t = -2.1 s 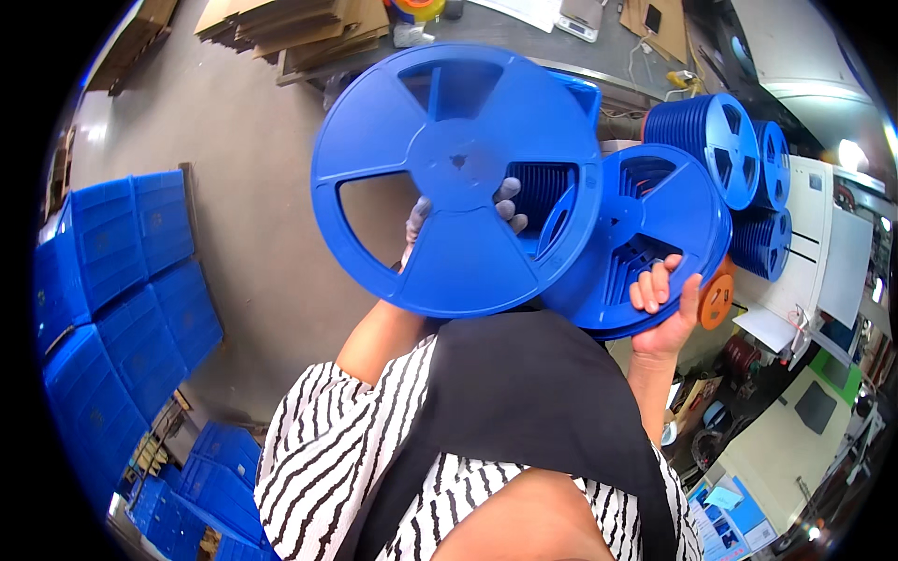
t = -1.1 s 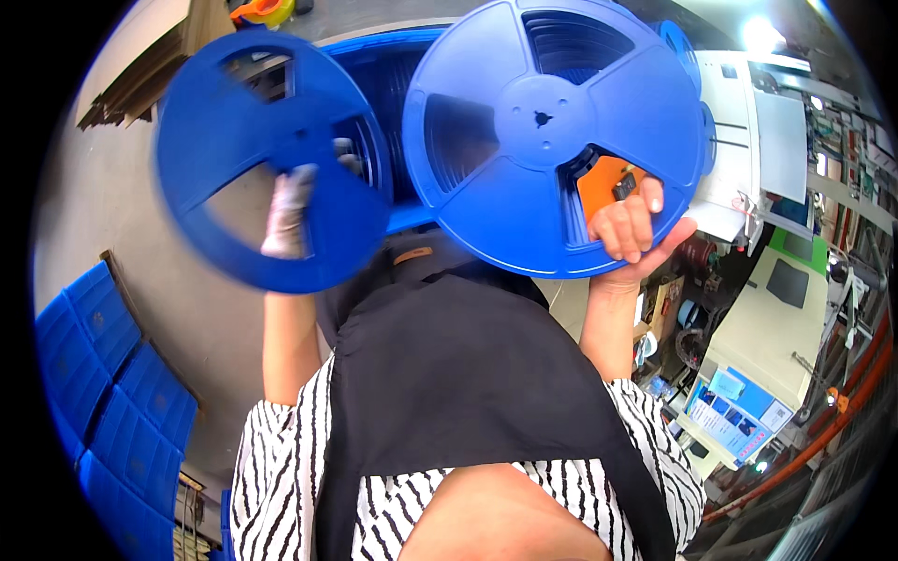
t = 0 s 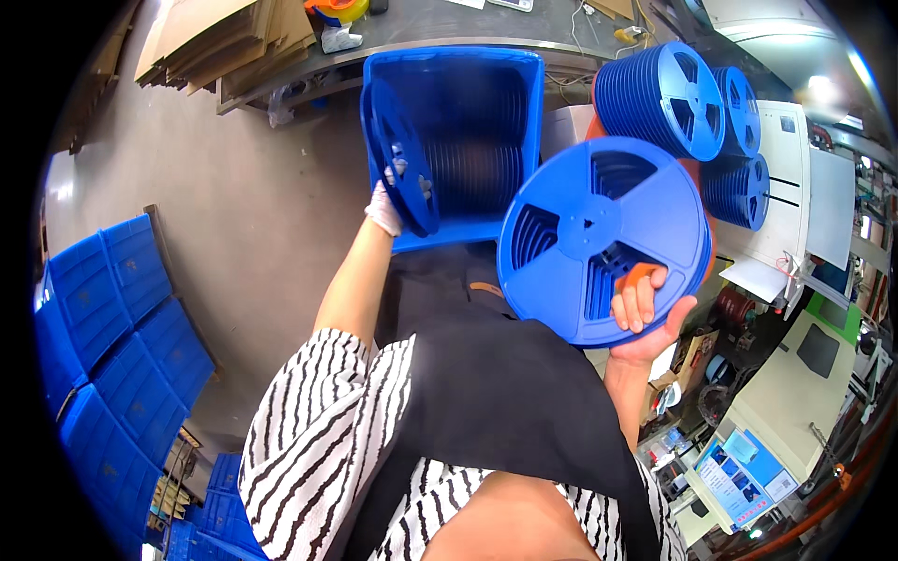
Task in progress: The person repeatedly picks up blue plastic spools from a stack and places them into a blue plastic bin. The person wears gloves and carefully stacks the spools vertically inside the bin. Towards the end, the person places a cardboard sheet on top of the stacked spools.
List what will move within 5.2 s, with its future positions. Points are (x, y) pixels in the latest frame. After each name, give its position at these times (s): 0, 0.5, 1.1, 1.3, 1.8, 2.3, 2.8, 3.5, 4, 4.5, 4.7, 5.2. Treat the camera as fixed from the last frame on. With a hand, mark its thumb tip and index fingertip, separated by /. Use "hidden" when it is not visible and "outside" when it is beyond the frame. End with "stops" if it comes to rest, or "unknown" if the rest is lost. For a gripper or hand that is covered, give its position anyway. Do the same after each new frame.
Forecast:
blue plastic spool: (400, 157) (435, 145) hidden hidden hidden hidden hidden hidden hidden hidden hidden hidden
stack of blue plastic spools: (600, 236) (642, 256) (631, 224) (603, 222) (583, 232) (577, 209) (581, 229) (614, 204) (600, 186) (594, 201) (605, 237) (623, 209)
bunch of blue plastic spools: hidden hidden hidden hidden hidden (444, 173) (372, 163) (300, 157) (351, 155) (432, 172) (408, 167) (395, 154)
left hand: (394, 163)/(409, 167) (433, 143)/(445, 153) (514, 171)/(510, 145) (623, 255)/(644, 209) (422, 166)/(406, 147) (455, 209)/(477, 179) (336, 181)/(404, 165) (267, 204)/(332, 154) (372, 176)/(404, 158) (470, 215)/(489, 186) (380, 204)/(456, 187) (358, 187)/(435, 170)
right hand: (698, 299)/(659, 281) (709, 320)/(681, 303) (717, 288)/(687, 279) (704, 294)/(668, 285) (695, 319)/(658, 304) (604, 269)/(579, 233) (693, 281)/(653, 263) (716, 318)/(690, 308) (718, 286)/(684, 273) (616, 247)/(589, 218) (661, 247)/(635, 229) (715, 296)/(688, 250)

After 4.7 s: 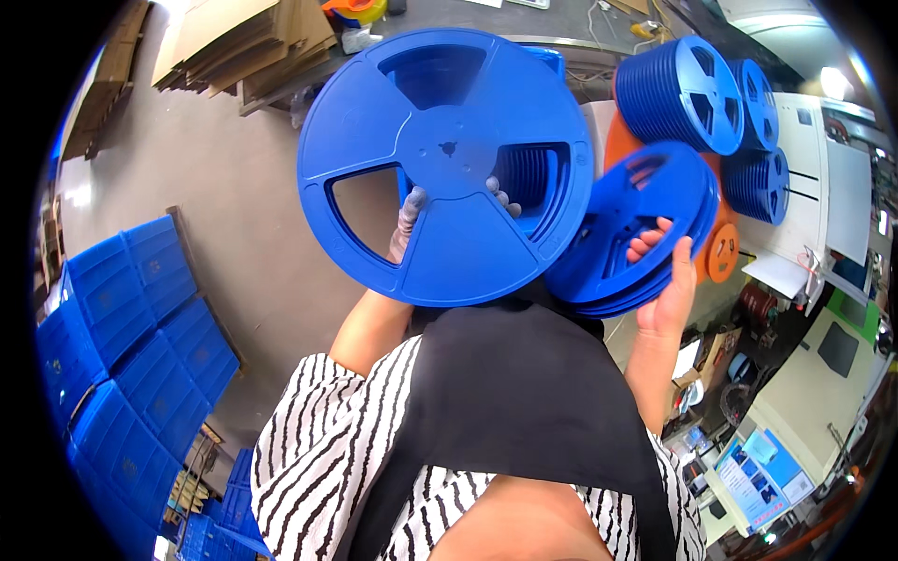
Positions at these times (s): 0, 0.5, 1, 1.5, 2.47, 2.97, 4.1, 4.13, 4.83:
stack of blue plastic spools: (634, 229) (651, 201) (658, 182) (631, 174) (649, 191) (671, 198) (562, 173) (557, 173) (491, 147)
bunch of blue plastic spools: (446, 160) (435, 147) (338, 155) (460, 153) (439, 144) (356, 171) (467, 159) (462, 161) (434, 158)
left hand: (421, 195)/(493, 179) (398, 179)/(472, 163) (330, 203)/(382, 139) (490, 195)/(507, 180) (411, 163)/(475, 146) (348, 210)/(394, 177) (500, 204)/(529, 188) (495, 204)/(523, 187) (459, 187)/(476, 176)
right hand: (689, 237)/(663, 220) (740, 285)/(713, 241) (753, 292)/(741, 256) (686, 253)/(633, 193) (734, 268)/(712, 242) (750, 306)/(734, 273) (472, 313)/(474, 232) (486, 315)/(487, 238) (483, 224)/(527, 164)

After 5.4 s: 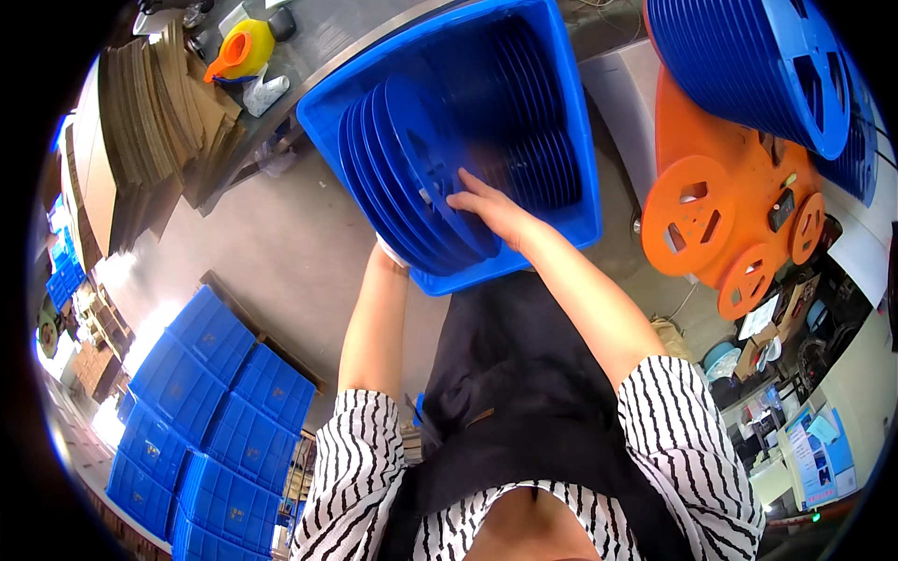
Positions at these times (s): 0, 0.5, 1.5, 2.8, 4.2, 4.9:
bunch of blue plastic spools: (410, 180) (421, 209) stops
left hand: (413, 185)/(433, 178) (383, 257)/(401, 249) (501, 355)/(485, 335) (499, 351)/(487, 332) (546, 324)/(532, 303) (513, 347)/(501, 328)
right hand: (448, 197)/(465, 170) (545, 268)/(550, 256) (442, 112)/(445, 99) (467, 179)/(466, 147) (503, 129)/(492, 112) (452, 103)/(453, 93)

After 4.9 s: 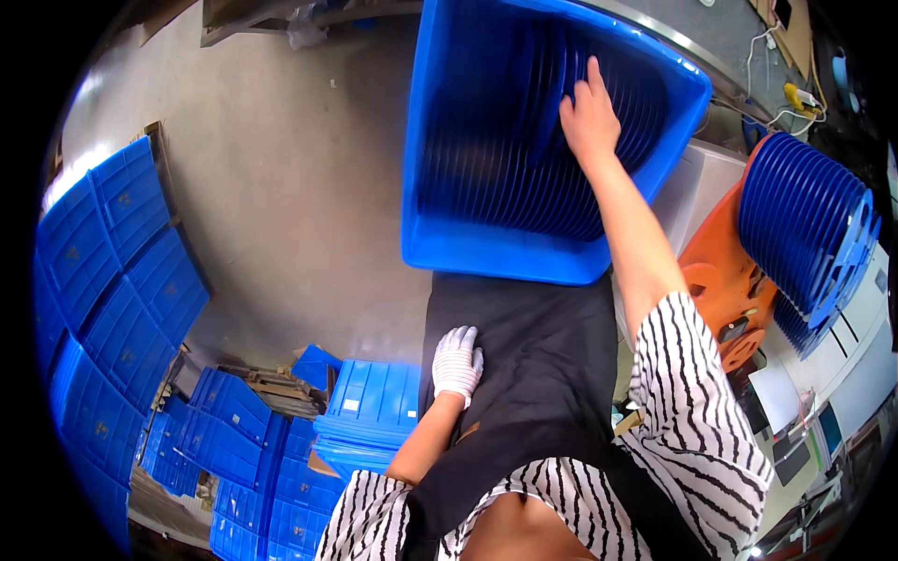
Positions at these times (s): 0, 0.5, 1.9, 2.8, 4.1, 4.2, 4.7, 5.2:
small bunch of blue plastic spools: (557, 95) (589, 132) (823, 228) hidden hidden hidden hidden hidden
tall stack of blue plastic spools: (825, 236) (825, 236) (825, 236) (812, 220) (800, 250) (792, 252) (780, 302) (676, 444)
left hand: (478, 351)/(472, 328) (465, 348)/(461, 327) (535, 319)/(537, 295) (541, 340)/(536, 317) (538, 337)/(537, 313) (538, 336)/(537, 313) (521, 321)/(523, 297) (389, 295)/(377, 252)
right hand: (571, 98)/(577, 91) (648, 188)/(658, 176) (777, 247)/(781, 231) (746, 235)/(750, 216) (735, 272)/(736, 262) (721, 279)/(724, 271) (687, 328)/(697, 311) (739, 502)/(732, 477)

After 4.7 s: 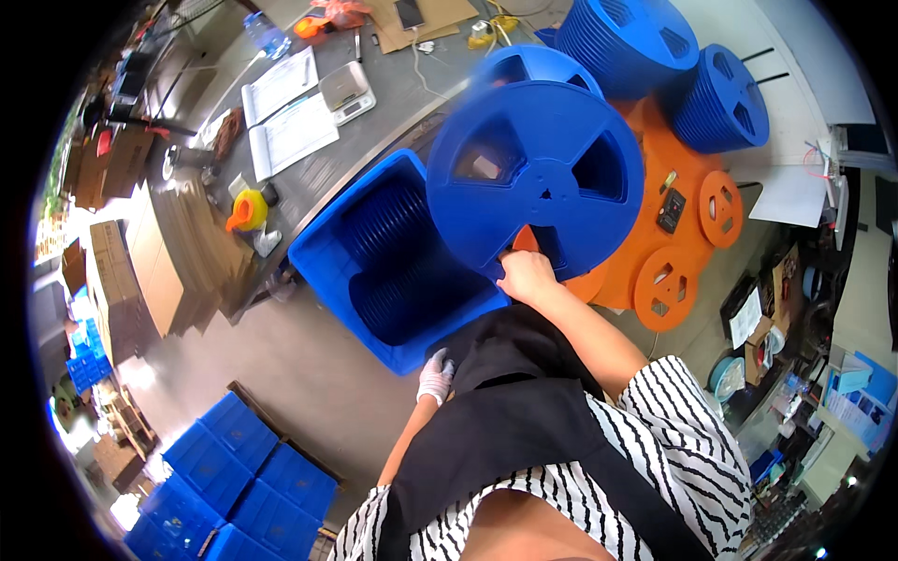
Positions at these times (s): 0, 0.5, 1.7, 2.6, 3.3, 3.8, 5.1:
tall stack of blue plastic spools: (537, 185) (373, 352) (384, 351) (414, 344) (405, 327) (381, 355) (390, 336)
bunch of blue plastic spools: hidden hidden hidden (299, 427) (276, 433) (334, 387) (282, 421)
left hand: (450, 362)/(445, 349) (329, 378)/(321, 366) (365, 401)/(343, 391) (293, 450)/(308, 397) (279, 459)/(280, 407) (326, 400)/(318, 363) (290, 447)/(300, 402)
right hand: (500, 283)/(504, 265) (466, 370)/(437, 354) (440, 438)/(423, 410) (438, 416)/(425, 391) (460, 440)/(456, 415) (401, 429)/(394, 408) (427, 425)/(417, 401)

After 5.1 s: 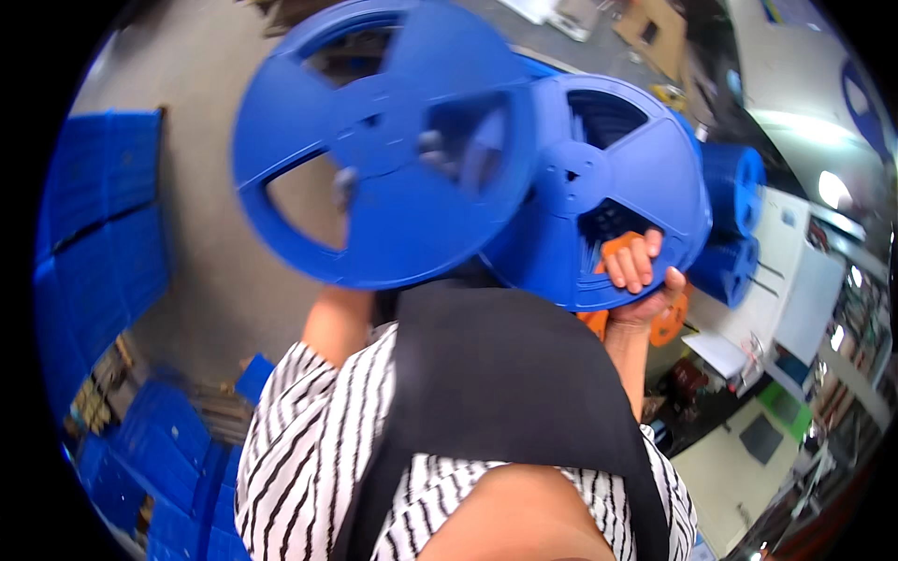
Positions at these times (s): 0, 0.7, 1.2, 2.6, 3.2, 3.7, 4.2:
tall stack of blue plastic spools: (586, 188) (601, 174) (612, 190) (572, 224) (562, 241) (563, 244) (602, 213)
bunch of blue plastic spools: (379, 135) (318, 136) (419, 154) (438, 135) (440, 108) (436, 129) hidden
left hand: (348, 173)/(429, 140) (307, 167)/(369, 127) (465, 174)/(463, 153) (412, 144)/(460, 147) (444, 107)/(454, 114) (419, 113)/(428, 121) (377, 168)/(375, 174)
right hand: (678, 273)/(655, 252) (700, 301)/(685, 282) (696, 285)/(671, 262) (604, 256)/(587, 240) (580, 277)/(566, 269) (584, 284)/(568, 277) (689, 302)/(661, 294)

